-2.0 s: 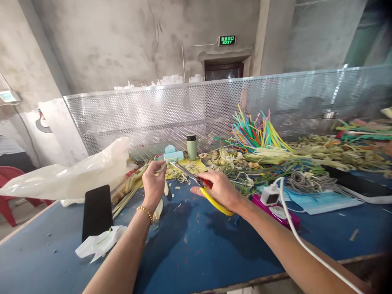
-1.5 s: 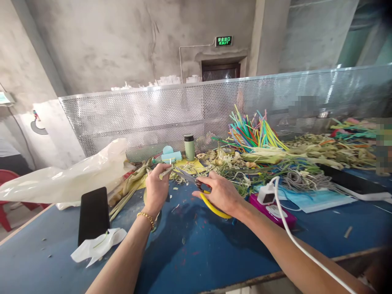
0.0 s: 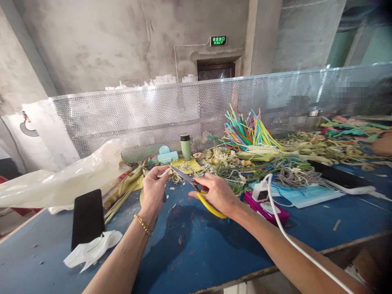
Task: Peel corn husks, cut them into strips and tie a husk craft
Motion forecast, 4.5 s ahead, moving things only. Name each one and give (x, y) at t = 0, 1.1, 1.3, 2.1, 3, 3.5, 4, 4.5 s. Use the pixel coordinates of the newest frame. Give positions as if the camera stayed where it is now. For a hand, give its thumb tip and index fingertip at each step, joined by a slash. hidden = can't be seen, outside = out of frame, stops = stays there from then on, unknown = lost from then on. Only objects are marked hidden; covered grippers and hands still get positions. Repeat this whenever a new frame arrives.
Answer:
scissors with red and yellow handles: (196, 185) (196, 185) (196, 185) (196, 185) (197, 185) (200, 179) (207, 175) (212, 174)
small knotted corn husk piece: (167, 170) (168, 172) (168, 172) (170, 171) (170, 171) (171, 172) (190, 183) (197, 186)
left hand: (173, 170)/(170, 168) (173, 170)/(169, 170) (173, 171)/(169, 170) (176, 173)/(171, 172) (176, 172)/(171, 171) (176, 170)/(172, 170) (194, 182)/(191, 190) (199, 189)/(199, 191)
right hand: (189, 194)/(194, 186) (191, 194)/(193, 180) (191, 194)/(193, 182) (190, 194)/(193, 184) (192, 192)/(194, 179) (194, 185)/(196, 178) (198, 183)/(197, 171) (203, 179)/(198, 171)

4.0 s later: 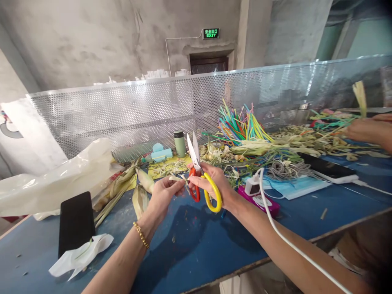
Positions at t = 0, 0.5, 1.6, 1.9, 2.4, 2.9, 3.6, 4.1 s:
scissors with red and yellow handles: (199, 171) (204, 170) (191, 183) (193, 182) (193, 180) (202, 169) (198, 172) (196, 173)
small knotted corn husk piece: (182, 180) (189, 183) (164, 169) (169, 174) (169, 173) (181, 178) (188, 185) (189, 187)
left hand: (186, 180)/(184, 188) (191, 186)/(191, 188) (168, 170)/(167, 173) (173, 174)/(171, 174) (171, 175)/(171, 174) (185, 179)/(183, 178) (192, 185)/(190, 186) (193, 187)/(190, 186)
right hand: (189, 180)/(189, 168) (195, 175)/(191, 167) (182, 192)/(183, 188) (184, 190)/(184, 187) (185, 188)/(186, 189) (191, 176)/(190, 167) (190, 183)/(187, 171) (190, 185)/(185, 174)

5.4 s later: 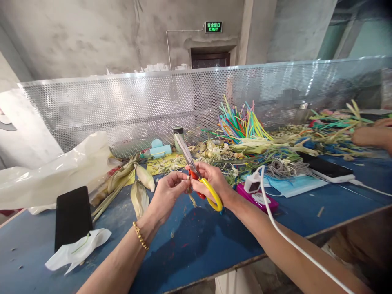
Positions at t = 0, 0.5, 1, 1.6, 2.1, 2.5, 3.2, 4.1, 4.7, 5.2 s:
small knotted corn husk piece: (190, 185) (190, 185) (190, 185) (189, 182) (184, 178) (184, 176) (158, 167) (162, 168) (186, 185) (181, 178)
left hand: (192, 180)/(191, 182) (192, 179)/(191, 181) (193, 179)/(191, 181) (195, 185)/(191, 177) (188, 179)/(184, 172) (189, 177)/(187, 177) (160, 163)/(162, 168) (167, 165)/(165, 166) (196, 187)/(192, 183) (185, 178)/(184, 184)
right hand: (191, 185)/(187, 173) (193, 184)/(188, 173) (192, 184)/(187, 172) (191, 181)/(187, 172) (189, 180)/(188, 168) (192, 179)/(189, 168) (187, 176)/(187, 171) (187, 172)/(189, 171) (190, 177)/(189, 164) (186, 180)/(185, 169)

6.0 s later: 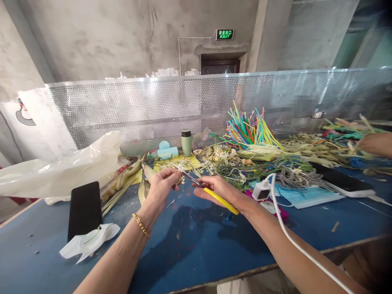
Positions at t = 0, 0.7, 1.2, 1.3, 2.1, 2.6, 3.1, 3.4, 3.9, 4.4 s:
scissors with red and yellow handles: (202, 187) (206, 178) (214, 174) (216, 176) (229, 184) stops
small knotted corn husk piece: (181, 173) (183, 180) (184, 180) (183, 179) (179, 174) (186, 179) (185, 177) (181, 176) (178, 178) (185, 185)
left hand: (184, 173)/(183, 177) (188, 174)/(184, 180) (186, 178)/(180, 180) (184, 178)/(177, 179) (181, 178)/(179, 178) (187, 178)/(183, 182) (188, 177)/(184, 184) (184, 175)/(179, 183) (181, 173)/(175, 183) (188, 184)/(179, 191)
right hand: (193, 193)/(193, 189) (199, 183)/(201, 181) (214, 178)/(216, 174) (217, 179)/(219, 176) (178, 175)/(182, 177) (181, 185)/(185, 184) (184, 184)/(187, 186) (180, 184)/(185, 185) (182, 181)/(184, 187) (183, 181)/(186, 185)

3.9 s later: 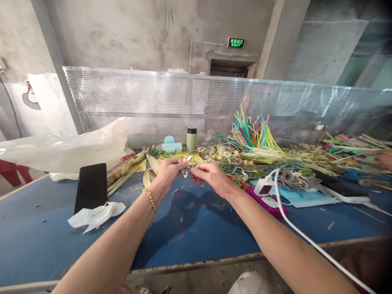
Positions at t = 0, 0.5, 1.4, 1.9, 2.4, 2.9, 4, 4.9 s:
small knotted corn husk piece: (187, 165) (193, 172) (193, 168) (190, 167) (190, 166) (195, 166) (192, 170) (195, 167)
left hand: (191, 161)/(184, 170) (197, 171)/(187, 178) (197, 167)/(191, 174) (193, 164)/(187, 172) (194, 164)/(191, 169) (198, 172)/(193, 176) stops
right hand: (191, 168)/(191, 175) (193, 168)/(194, 174) (193, 166)/(196, 169) (191, 174)/(193, 179) (190, 175)/(192, 181) (194, 169)/(198, 174) (195, 175)/(196, 178) (196, 172)/(202, 178)

